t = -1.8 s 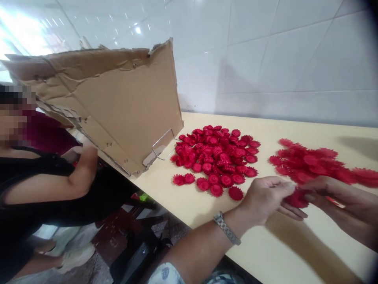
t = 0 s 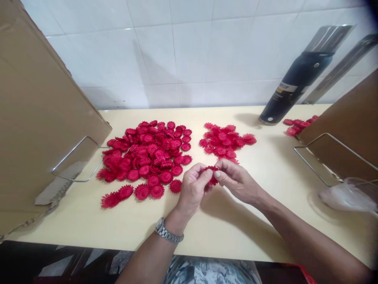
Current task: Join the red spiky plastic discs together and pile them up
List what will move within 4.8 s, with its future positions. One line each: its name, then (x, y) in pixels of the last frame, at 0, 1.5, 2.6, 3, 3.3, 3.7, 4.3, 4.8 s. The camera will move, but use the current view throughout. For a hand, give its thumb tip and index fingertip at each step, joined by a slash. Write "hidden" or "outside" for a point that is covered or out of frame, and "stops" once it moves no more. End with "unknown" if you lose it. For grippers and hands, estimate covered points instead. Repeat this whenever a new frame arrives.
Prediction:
red spiky plastic disc: (211, 175) (218, 170) (217, 175) (215, 173) (210, 166) (209, 165) (214, 169) (217, 174)
red spiky plastic disc: hidden hidden hidden (218, 172) (227, 166) (232, 159) hidden hidden
left hand: (213, 170)/(211, 176) (216, 171)/(219, 178) (215, 171)/(217, 179) (210, 170)/(213, 178) (207, 167)/(209, 176) (205, 166)/(209, 173) (212, 169)/(216, 177) (214, 171)/(217, 179)
right hand: (214, 171)/(218, 179) (218, 173)/(216, 175) (222, 171)/(226, 176) (222, 166)/(225, 173) (226, 159)/(228, 166) (240, 153)/(235, 155) (216, 170)/(214, 173) (222, 168)/(221, 176)

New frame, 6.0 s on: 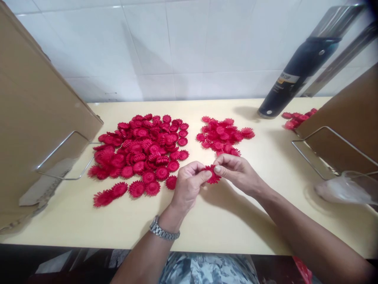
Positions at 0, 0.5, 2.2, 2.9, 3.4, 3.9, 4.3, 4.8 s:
red spiky plastic disc: (212, 174) (213, 173) (209, 167) (215, 165) (206, 162) hidden hidden hidden
right hand: (214, 168)/(217, 173) (216, 168)/(221, 175) (212, 160)/(216, 163) (213, 158)/(221, 165) (209, 141)/(205, 134) (199, 128)/(195, 120) (200, 140)/(192, 126) (198, 140)/(190, 122)

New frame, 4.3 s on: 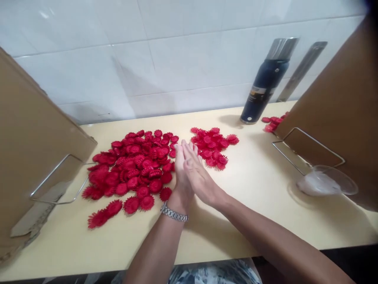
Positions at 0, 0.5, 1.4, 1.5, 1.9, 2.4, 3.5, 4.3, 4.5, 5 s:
red spiky plastic disc: hidden hidden hidden hidden (185, 173) (197, 172) (195, 170) (191, 172) (188, 171) (194, 170)
left hand: (176, 146)/(189, 137) (175, 145)/(187, 136) (177, 148)/(190, 137) (186, 150)/(197, 142) (186, 160)/(191, 154) (196, 168)/(201, 161) (195, 172)/(192, 176) (184, 168)/(192, 169) (186, 168)/(186, 164) (197, 175)/(194, 164)
right hand: (181, 153)/(177, 140) (179, 154)/(175, 137) (182, 147)/(179, 136) (185, 139)/(179, 132) (192, 161)/(189, 160) (198, 170)/(199, 171) (195, 166)/(201, 170) (200, 169)/(197, 173) (197, 174)/(194, 178) (195, 173)/(198, 172)

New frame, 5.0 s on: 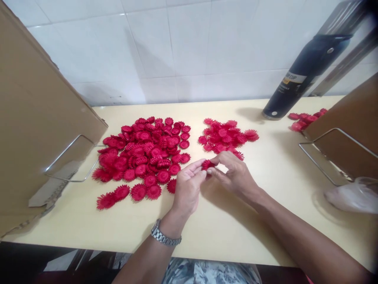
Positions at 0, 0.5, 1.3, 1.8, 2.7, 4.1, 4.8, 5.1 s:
red spiky plastic disc: (207, 165) (203, 165) (206, 165) (205, 168) (206, 163) (205, 164) (201, 159) (206, 172)
red spiky plastic disc: hidden hidden hidden hidden (210, 161) (210, 163) (221, 155) (220, 162)
left hand: (211, 171)/(208, 158) (206, 167)/(203, 157) (207, 168)/(205, 158) (209, 169)/(204, 163) (205, 169)/(203, 175) (201, 167)/(202, 173) (202, 160)/(200, 166) (200, 175)/(205, 180)
right hand: (208, 168)/(212, 168) (210, 164)/(210, 163) (211, 166)/(210, 172) (213, 165)/(211, 170) (217, 159)/(218, 167) (215, 164)/(215, 168) (225, 156)/(226, 160) (226, 161)/(225, 165)

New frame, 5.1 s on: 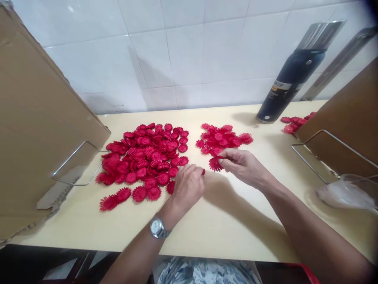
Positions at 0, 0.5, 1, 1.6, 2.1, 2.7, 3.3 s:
red spiky plastic disc: (203, 172) (204, 176) (206, 182) stops
red spiky plastic disc: (216, 163) (215, 176) (212, 175) (210, 174) (207, 169) (212, 169) (214, 172)
left hand: (198, 176)/(202, 181) (217, 175)/(213, 179) (211, 168)/(206, 184) (212, 174)/(214, 176) (201, 171)/(204, 169) (211, 178)/(215, 174) (206, 171)/(210, 175)
right hand: (220, 162)/(220, 166) (215, 172)/(221, 180) (212, 176)/(216, 180) (212, 172)/(217, 179) (209, 172)/(214, 178) (212, 175)/(214, 177) (211, 175)/(214, 175)

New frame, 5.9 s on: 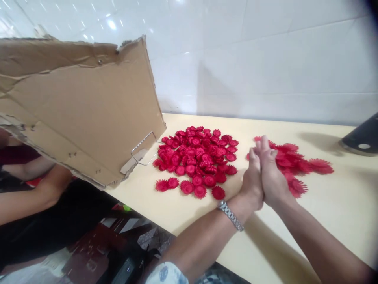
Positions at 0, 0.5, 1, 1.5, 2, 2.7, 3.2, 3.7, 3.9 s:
red spiky plastic disc: hidden hidden hidden (255, 174) (256, 179) (255, 180) (261, 182) (263, 187) (263, 183)
left hand: (251, 150)/(263, 149) (261, 157)/(270, 150) (266, 162)/(277, 156) (256, 168)/(261, 160) (259, 191)/(256, 164) (262, 187)/(260, 167) (260, 185)/(260, 168) (262, 182)/(258, 183) (263, 185)/(259, 188)
right hand: (265, 155)/(263, 139) (264, 163)/(264, 136) (261, 166)/(258, 139) (275, 166)/(269, 164) (255, 183)/(257, 182) (263, 181)/(259, 185) (267, 180)/(268, 185) (270, 180)/(268, 188) (266, 182)/(267, 187)

